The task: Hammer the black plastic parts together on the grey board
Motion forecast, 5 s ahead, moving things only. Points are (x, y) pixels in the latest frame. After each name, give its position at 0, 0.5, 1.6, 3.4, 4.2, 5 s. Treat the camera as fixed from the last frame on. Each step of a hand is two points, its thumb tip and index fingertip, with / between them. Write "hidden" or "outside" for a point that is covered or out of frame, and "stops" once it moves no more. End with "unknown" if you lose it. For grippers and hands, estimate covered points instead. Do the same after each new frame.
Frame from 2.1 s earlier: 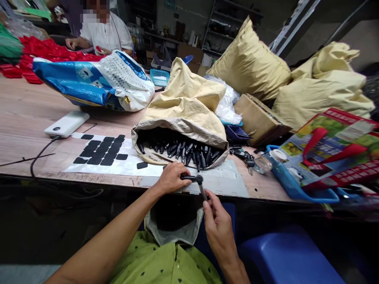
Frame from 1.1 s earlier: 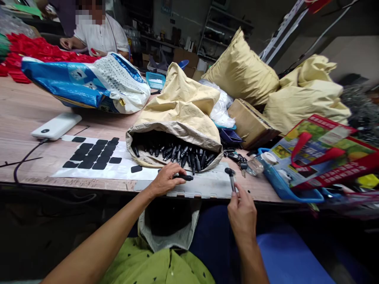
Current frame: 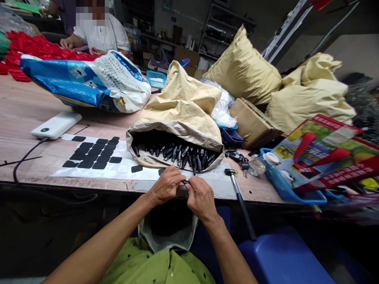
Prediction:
small mallet with black handle: (239, 196) (239, 196) (239, 196) (205, 198) (196, 197) (234, 191)
left hand: (181, 181)/(185, 184) (185, 180)/(187, 183) (157, 164)/(156, 163) (183, 182)/(183, 177) (182, 182)/(183, 179) (181, 176)/(184, 177)
right hand: (189, 184)/(188, 189) (188, 189)/(188, 189) (180, 226)/(180, 226) (200, 204)/(202, 189) (197, 202)/(196, 184) (235, 190)/(233, 180)

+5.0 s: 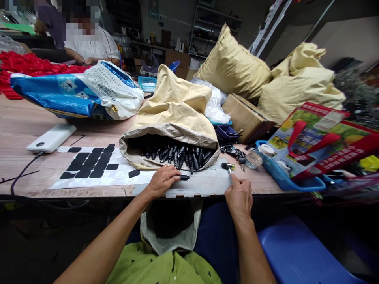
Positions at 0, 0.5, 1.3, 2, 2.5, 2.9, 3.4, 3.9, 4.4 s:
black plastic part: (181, 177) (184, 179) (184, 182) (181, 183) (184, 183) (181, 182) (184, 183) (183, 183) (182, 222)
left hand: (179, 176)/(182, 177) (181, 176)/(180, 181) (184, 185)/(183, 182) (179, 183)/(180, 184) (182, 185)/(183, 182) (178, 182)/(180, 182) (182, 185)/(184, 182) (182, 184)/(182, 183) (180, 221)/(182, 218)
right hand: (234, 185)/(231, 175) (189, 177)/(186, 176) (186, 185)/(186, 181) (184, 184)/(185, 189) (183, 185)/(183, 186) (183, 182)/(185, 188) (182, 188)/(183, 183) (185, 183)/(183, 186) (196, 179)/(191, 181)

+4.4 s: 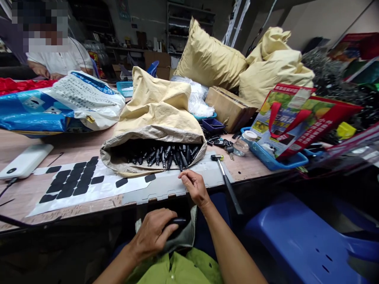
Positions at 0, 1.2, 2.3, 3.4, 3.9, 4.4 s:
left hand: (174, 221)/(176, 218) (169, 180)/(168, 177) (171, 185)/(171, 180) (169, 185)/(169, 180) (167, 181)/(168, 178) (168, 181)/(170, 178)

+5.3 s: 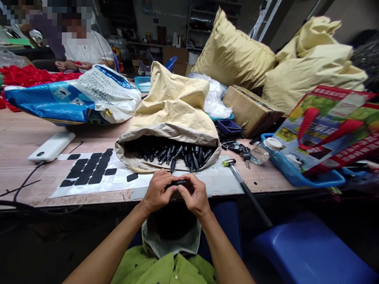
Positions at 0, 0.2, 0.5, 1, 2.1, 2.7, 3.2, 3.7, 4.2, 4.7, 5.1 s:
small mallet with black handle: (244, 186) (244, 186) (244, 186) (244, 186) (244, 186) (247, 182) (200, 194) (194, 197) (193, 197) (196, 195) (208, 192)
black plastic part: (178, 183) (179, 181) (180, 183) (191, 213) hidden hidden hidden hidden hidden hidden hidden
left hand: (177, 185)/(180, 182) (177, 183)/(180, 182) (177, 183)/(177, 190) (173, 171)/(168, 173) (175, 176)/(175, 174) (180, 180)/(178, 176) (178, 181)/(178, 175) (179, 182)/(178, 178) stops
right hand: (180, 186)/(180, 179) (180, 188)/(180, 176) (180, 186)/(179, 181) (183, 212)/(183, 209) (201, 209)/(196, 201) (246, 183)/(244, 181) (203, 198)/(200, 185) (198, 202)/(192, 187) (199, 202)/(191, 187) (201, 203)/(195, 187) (213, 198)/(207, 183)

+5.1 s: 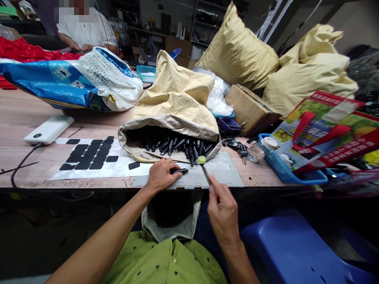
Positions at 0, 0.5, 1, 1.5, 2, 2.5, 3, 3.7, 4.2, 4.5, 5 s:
small mallet with black handle: (210, 182) (240, 180) stops
black plastic part: (179, 170) (180, 171) (184, 172) (183, 173) (185, 174) (186, 173) (185, 178) hidden hidden hidden hidden
black plastic part: hidden hidden hidden hidden hidden hidden hidden hidden (156, 148) (176, 163) (190, 167)
left hand: (180, 173)/(180, 170) (180, 169)/(180, 171) (180, 169)/(182, 170) (178, 171)/(182, 172) (181, 172)/(183, 173) (182, 171)/(184, 172) (183, 179)/(185, 178) (174, 158)/(175, 160) (155, 150)/(153, 151) (171, 165)/(171, 165) (191, 171)/(189, 164)
right hand: (213, 188)/(208, 175) (234, 175)/(233, 168) (184, 176)/(187, 175) (184, 175)/(188, 181) (184, 176)/(185, 179) (182, 180)/(186, 176) (191, 178)/(188, 173) (200, 171)/(196, 172) (199, 170)/(196, 172) (197, 170)/(197, 160) (192, 170)/(190, 165)

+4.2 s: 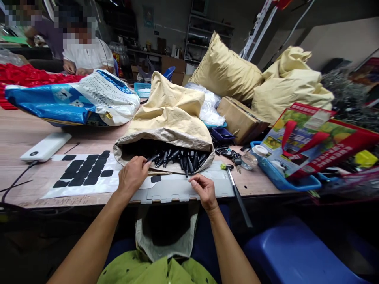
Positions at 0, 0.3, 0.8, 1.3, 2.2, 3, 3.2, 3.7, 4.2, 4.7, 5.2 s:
small mallet with black handle: (235, 189) (235, 189) (235, 189) (235, 189) (202, 196) (197, 193) (229, 185) (230, 187) stops
black plastic part: (151, 159) (170, 174) (184, 177) (178, 178) (175, 181) (175, 182) (176, 179) (175, 179) (179, 183) stops
left hand: (150, 162)/(147, 163) (165, 177)/(165, 177) (185, 182)/(183, 174) (177, 181)/(178, 176) (177, 185)/(176, 180) (177, 185)/(176, 181) (177, 180)/(177, 179) (175, 175)/(173, 183) (175, 178)/(172, 186) stops
right hand: (193, 181)/(190, 183) (190, 181)/(191, 170) (186, 180)/(184, 175) (207, 173)/(206, 164) (199, 196)/(198, 184) (198, 192)/(193, 179) (226, 181)/(227, 168) (222, 178)/(221, 168) (176, 186)/(177, 183) (175, 185)/(178, 185) (178, 184)/(179, 188)

